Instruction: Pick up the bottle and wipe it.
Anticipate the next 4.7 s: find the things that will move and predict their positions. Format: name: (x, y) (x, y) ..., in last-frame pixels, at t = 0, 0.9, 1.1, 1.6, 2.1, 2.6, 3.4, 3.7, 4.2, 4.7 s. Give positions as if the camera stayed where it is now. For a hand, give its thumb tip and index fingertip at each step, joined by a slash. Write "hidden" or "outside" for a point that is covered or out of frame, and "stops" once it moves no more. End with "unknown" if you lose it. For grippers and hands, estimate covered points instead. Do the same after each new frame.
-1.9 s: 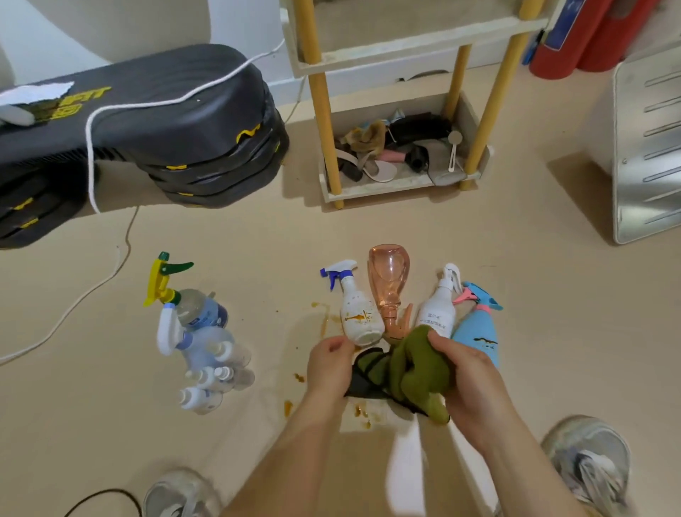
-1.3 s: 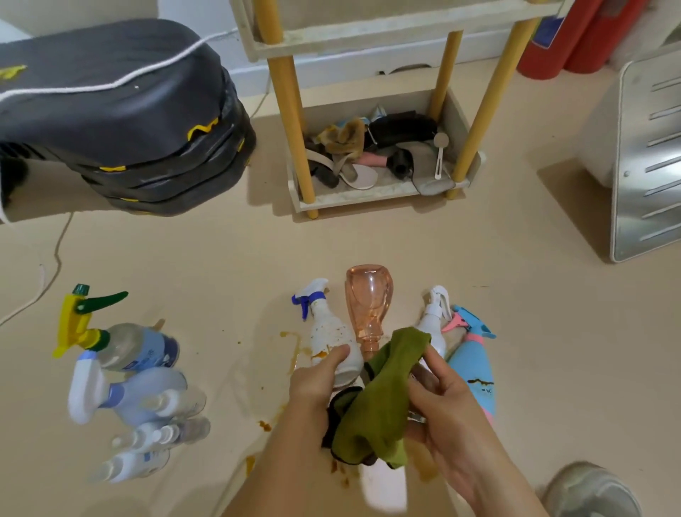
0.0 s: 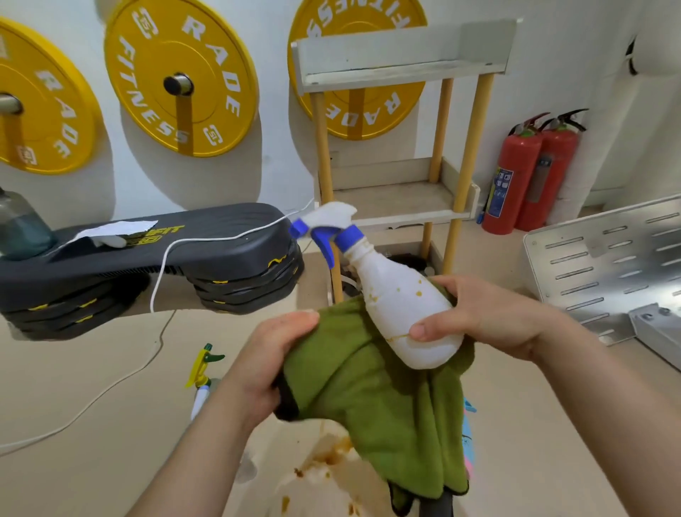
green and grey cloth: (378, 400) (350, 415) (315, 433) (336, 423) (323, 380) (329, 426) (312, 409) (328, 410) (315, 416) (340, 434)
white spray bottle with blue trigger: (394, 301) (331, 303) (318, 341) (294, 323) (305, 331) (305, 339) (286, 330) (290, 341) (268, 321) (282, 312)
left hand: (327, 329)/(335, 326) (338, 292)/(330, 267) (330, 276)/(329, 283) (279, 265)/(286, 277) (299, 291)/(307, 317) (278, 278)/(291, 298) (245, 265)/(252, 282) (262, 273)/(263, 287) (233, 259)/(236, 280) (295, 297)/(271, 309)
right hand: (416, 342)/(394, 307) (317, 355)/(328, 301) (315, 391)/(314, 329) (311, 340)/(319, 324) (285, 346)/(309, 314) (308, 347)/(313, 308) (332, 383)/(326, 354) (317, 337)/(314, 345) (370, 438)/(378, 427) (295, 361)/(296, 349)

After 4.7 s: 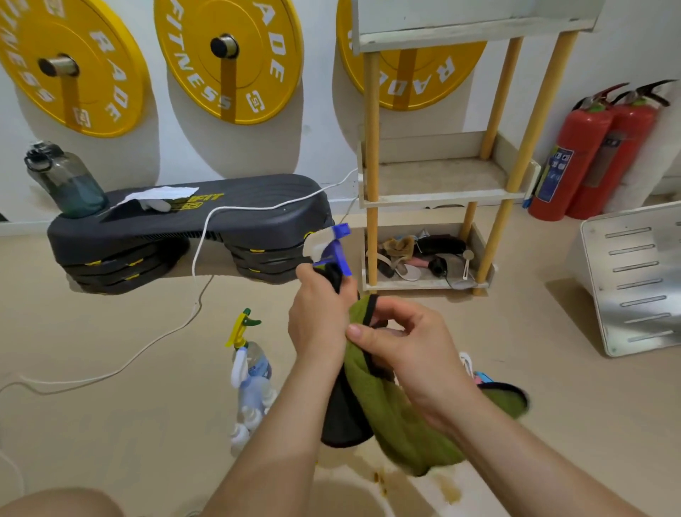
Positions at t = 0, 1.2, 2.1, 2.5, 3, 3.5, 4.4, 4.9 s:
green and grey cloth: (388, 405) (406, 367) (398, 345) (412, 331) (364, 341) (367, 332) (357, 376) (379, 366)
white spray bottle with blue trigger: (338, 279) (384, 272) (409, 234) (408, 224) (396, 304) (401, 301) (393, 303) (421, 269)
left hand: (345, 267)/(320, 277) (402, 291)/(377, 262) (364, 211)/(388, 236) (407, 229)/(412, 204) (364, 204)/(362, 250) (356, 254)/(386, 225) (377, 224)/(406, 237) (383, 213)/(399, 202)
right hand: (349, 329)/(349, 318) (411, 269)/(390, 304) (407, 179)/(408, 224) (402, 197)/(388, 226) (374, 231)/(380, 263) (393, 228)/(394, 262) (378, 229)/(371, 259) (424, 219)/(405, 232)

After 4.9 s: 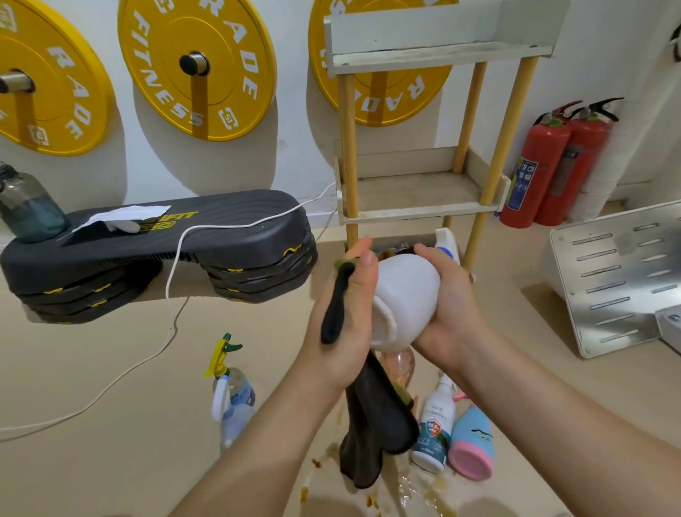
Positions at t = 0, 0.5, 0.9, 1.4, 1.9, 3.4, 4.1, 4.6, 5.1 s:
green and grey cloth: (372, 405) (343, 445) (381, 388) (382, 348) (359, 355) (363, 329) (361, 443) (391, 330) (402, 344)
white spray bottle with blue trigger: (406, 293) (391, 349) (424, 298) (438, 270) (404, 257) (424, 262) (379, 338) (355, 251) (365, 272)
left hand: (369, 245)/(383, 230) (354, 245)/(387, 259) (385, 312)/(382, 297) (376, 307)/(397, 271) (326, 247)/(354, 241) (378, 253)/(368, 223) (373, 250)/(368, 262) (375, 282)/(349, 242) (386, 306)/(352, 261)
right hand: (408, 244)/(389, 256) (361, 297)/(354, 294) (408, 249)/(414, 256) (451, 236)/(448, 237) (418, 221)/(421, 227) (441, 228)/(437, 227) (354, 274)/(354, 284) (396, 266)/(373, 233) (402, 220)/(384, 195)

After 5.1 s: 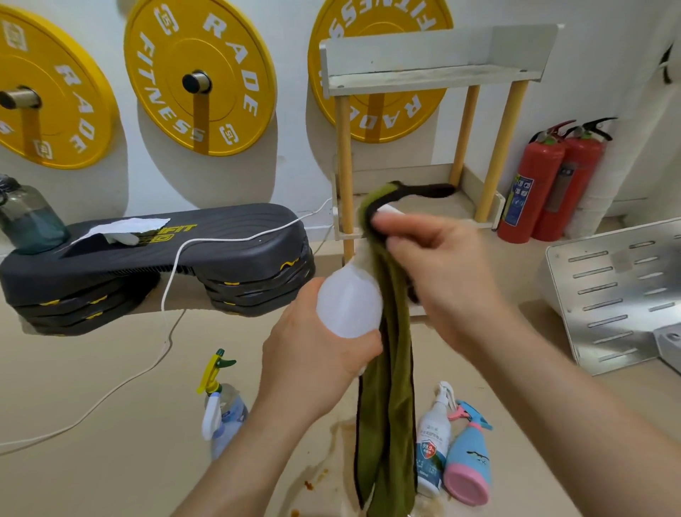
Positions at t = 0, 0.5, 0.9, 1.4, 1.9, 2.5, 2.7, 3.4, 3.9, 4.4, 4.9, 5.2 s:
green and grey cloth: (388, 368) (410, 379) (409, 274) (394, 393) (422, 254) (429, 327) (428, 339) (428, 392) (397, 447) (357, 430) (355, 414) (358, 383)
white spray bottle with blue trigger: (353, 293) (379, 318) (386, 310) (394, 291) (396, 292) (381, 305) (351, 321) (354, 354) (382, 342) (302, 288) (326, 274) (302, 280)
left hand: (374, 328)/(340, 281) (397, 369)/(362, 290) (417, 352)/(376, 296) (393, 314)/(366, 288) (390, 307)/(384, 301) (366, 325)/(370, 298) (323, 332)/(342, 299) (336, 358)/(352, 327) (394, 359)/(376, 338) (311, 290)/(318, 295) (328, 277)/(330, 271) (325, 276)/(325, 265)
right hand: (390, 242)/(371, 218) (392, 262)/(397, 279) (393, 253)/(382, 257) (413, 214)/(407, 221) (420, 216)/(399, 229) (434, 221)/(433, 216) (416, 249)/(421, 243) (439, 261)/(431, 293) (403, 259)/(389, 288) (316, 308)/(332, 265) (336, 308)/(373, 253) (337, 284)/(338, 257)

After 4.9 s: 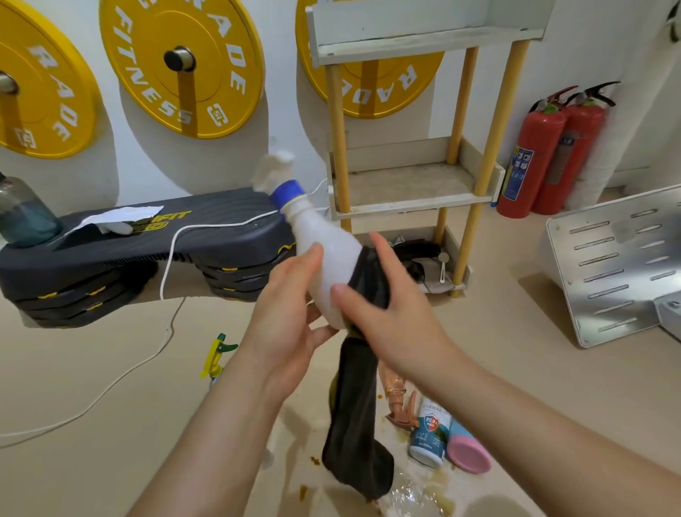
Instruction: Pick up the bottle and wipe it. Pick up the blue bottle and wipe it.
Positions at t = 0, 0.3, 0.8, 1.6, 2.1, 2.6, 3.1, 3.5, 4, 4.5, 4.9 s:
green and grey cloth: (356, 389) (359, 358) (351, 397) (344, 424) (347, 427) (354, 443) (381, 433) (398, 461) (412, 448) (461, 396) (426, 420)
white spray bottle with blue trigger: (321, 250) (297, 257) (306, 274) (279, 369) (268, 384) (269, 388) stops
blue and pink spray bottle: (468, 448) (468, 448) (468, 448) (468, 448) (468, 448) (468, 448) (468, 448) (468, 448) (532, 352) (464, 309) (424, 313)
left hand: (324, 253)/(326, 248) (320, 251)/(321, 241) (340, 271)/(310, 249) (291, 361)/(272, 357) (270, 373)/(254, 378) (270, 394)/(258, 396) (337, 390)/(342, 378) (487, 435)/(456, 418) (494, 440)/(468, 416) (455, 356)/(445, 347) (440, 367)/(415, 333)
right hand: (333, 284)/(369, 226) (333, 258)/(333, 231) (355, 264)/(334, 262) (343, 350)/(336, 368) (365, 371)/(350, 376) (369, 396)/(357, 403) (401, 405)/(391, 398) (504, 467)/(498, 464) (513, 476)/(511, 443) (472, 338)/(471, 318) (421, 288)/(439, 258)

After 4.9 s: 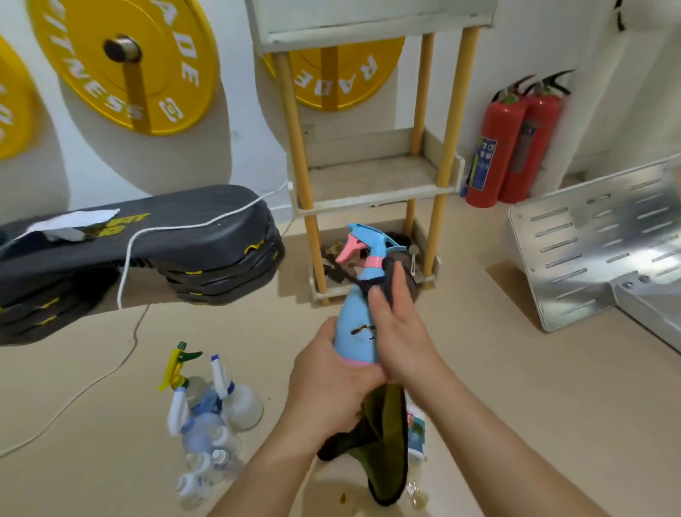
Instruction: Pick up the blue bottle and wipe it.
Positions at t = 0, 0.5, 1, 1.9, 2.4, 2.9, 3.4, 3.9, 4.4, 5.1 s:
green and grey cloth: (381, 421) (357, 420) (342, 395) (339, 401) (322, 335) (315, 388) (311, 395) (350, 379) (343, 435) (332, 419)
blue and pink spray bottle: (360, 314) (348, 307) (327, 276) (316, 273) (272, 281) (284, 292) (286, 287) (309, 285) (319, 343) (308, 329)
left hand: (392, 366)/(368, 332) (377, 357)/(327, 282) (358, 338)/(313, 257) (311, 276)/(279, 246) (300, 267)/(287, 263) (289, 253)/(281, 256) (297, 256)/(289, 249) (342, 308)/(310, 255) (354, 331)/(306, 281) (292, 283)/(303, 282)
right hand: (373, 284)/(393, 252) (357, 275)/(345, 290) (337, 277)/(329, 281) (301, 339)/(333, 281) (287, 358)/(317, 267) (290, 362)/(310, 272) (302, 344)/(293, 320) (353, 267)/(344, 309) (321, 256)/(319, 284) (268, 370)/(309, 258)

